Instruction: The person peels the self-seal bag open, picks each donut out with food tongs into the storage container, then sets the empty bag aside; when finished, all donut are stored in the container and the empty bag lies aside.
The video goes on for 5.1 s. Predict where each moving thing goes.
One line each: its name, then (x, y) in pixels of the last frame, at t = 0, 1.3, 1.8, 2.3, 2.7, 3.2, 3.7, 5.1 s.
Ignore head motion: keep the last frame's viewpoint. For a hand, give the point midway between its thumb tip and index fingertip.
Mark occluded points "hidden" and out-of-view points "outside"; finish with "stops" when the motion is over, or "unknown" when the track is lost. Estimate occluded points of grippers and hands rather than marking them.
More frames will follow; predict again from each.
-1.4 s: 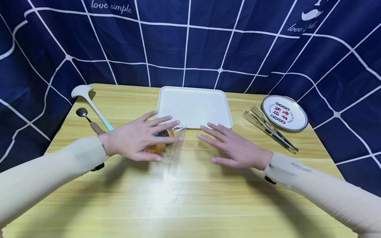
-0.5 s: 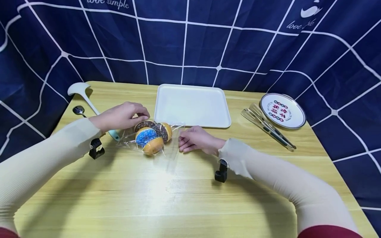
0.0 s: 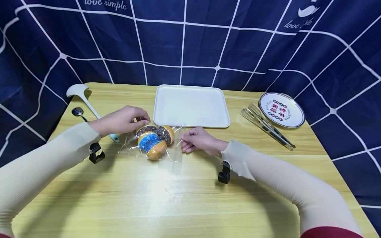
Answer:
clear plastic self-seal bag: (154, 142) (181, 154) (181, 154) (179, 153) (179, 155) (179, 154) (180, 154) (182, 153)
chocolate sprinkle donut: (166, 135) (190, 145) stops
blue frosted donut: (157, 150) (184, 163) (184, 163) (182, 163) (182, 164) (181, 163) (183, 164) (184, 161)
blue frosted donut: (148, 141) (174, 154) stops
chocolate sprinkle donut: (146, 132) (169, 143) stops
left hand: (152, 124) (182, 136) (195, 134) (197, 135) (196, 135) (195, 134) (196, 133) (196, 130)
right hand: (186, 141) (218, 139) (209, 132) (207, 130) (206, 129) (210, 129) (213, 126) (219, 133)

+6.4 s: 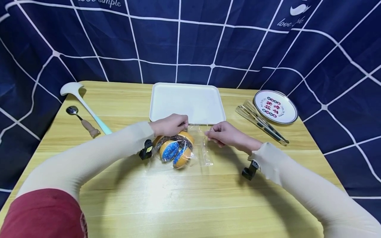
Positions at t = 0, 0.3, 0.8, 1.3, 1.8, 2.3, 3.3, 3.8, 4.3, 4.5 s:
left hand: (192, 127) (193, 125) (193, 141) (194, 145) (193, 146) (195, 144) (195, 144) (194, 144) (194, 143) (192, 140)
right hand: (215, 138) (215, 137) (212, 137) (212, 144) (221, 144) (221, 138) (224, 156) (230, 160) (228, 158) (228, 157)

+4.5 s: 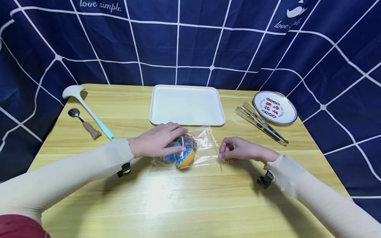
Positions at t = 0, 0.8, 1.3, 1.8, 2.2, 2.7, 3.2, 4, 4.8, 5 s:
metal food tongs: (262, 124) (262, 124) (262, 124) (262, 124) (262, 124) (262, 124) (260, 122) (255, 123) (240, 131) (235, 134)
left hand: (192, 141) (190, 140) (186, 136) (185, 131) stops
right hand: (227, 157) (217, 145) (213, 150) (212, 149) (211, 147) (229, 132) (266, 121) (263, 125) (253, 133) (248, 136)

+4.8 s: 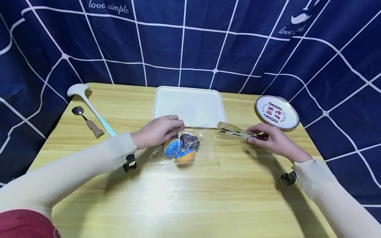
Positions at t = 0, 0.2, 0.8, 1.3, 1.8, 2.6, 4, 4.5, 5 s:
metal food tongs: (242, 134) (237, 137) (221, 141) (218, 141) (236, 143) (235, 115) (199, 106) (205, 107) (217, 107)
chocolate sprinkle donut: (190, 141) (190, 141) (190, 141) (189, 140) (205, 142) (209, 102) (174, 94) stops
right hand: (255, 136) (250, 140) (235, 144) (232, 142) (250, 144) (246, 117) (204, 106) (209, 106) (223, 107)

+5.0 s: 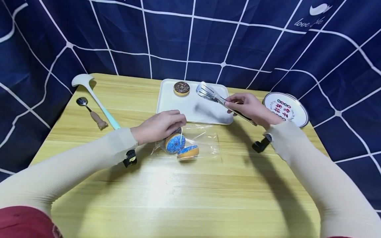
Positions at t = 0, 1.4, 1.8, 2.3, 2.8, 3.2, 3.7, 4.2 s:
metal food tongs: (224, 103) (233, 148) (229, 148) (224, 150) (227, 150) (246, 143) (267, 131) (245, 106)
blue frosted donut: (188, 152) (188, 152) (188, 152) (186, 155) (188, 155) (207, 142) (231, 116) (222, 90)
right hand: (231, 103) (243, 149) (236, 150) (232, 152) (234, 152) (253, 146) (274, 131) (256, 110)

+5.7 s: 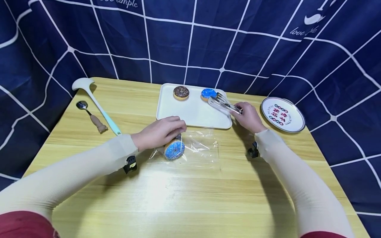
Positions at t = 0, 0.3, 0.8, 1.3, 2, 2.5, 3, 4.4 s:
metal food tongs: (229, 106) (233, 107) (243, 110) (250, 133) (234, 145) (213, 145) (205, 146) (221, 147)
blue frosted donut: (174, 149) (174, 149) (174, 149) (174, 149) (174, 149) (174, 149) (174, 149) (192, 151)
right hand: (239, 109) (242, 110) (253, 114) (262, 135) (246, 147) (225, 146) (217, 147) (236, 150)

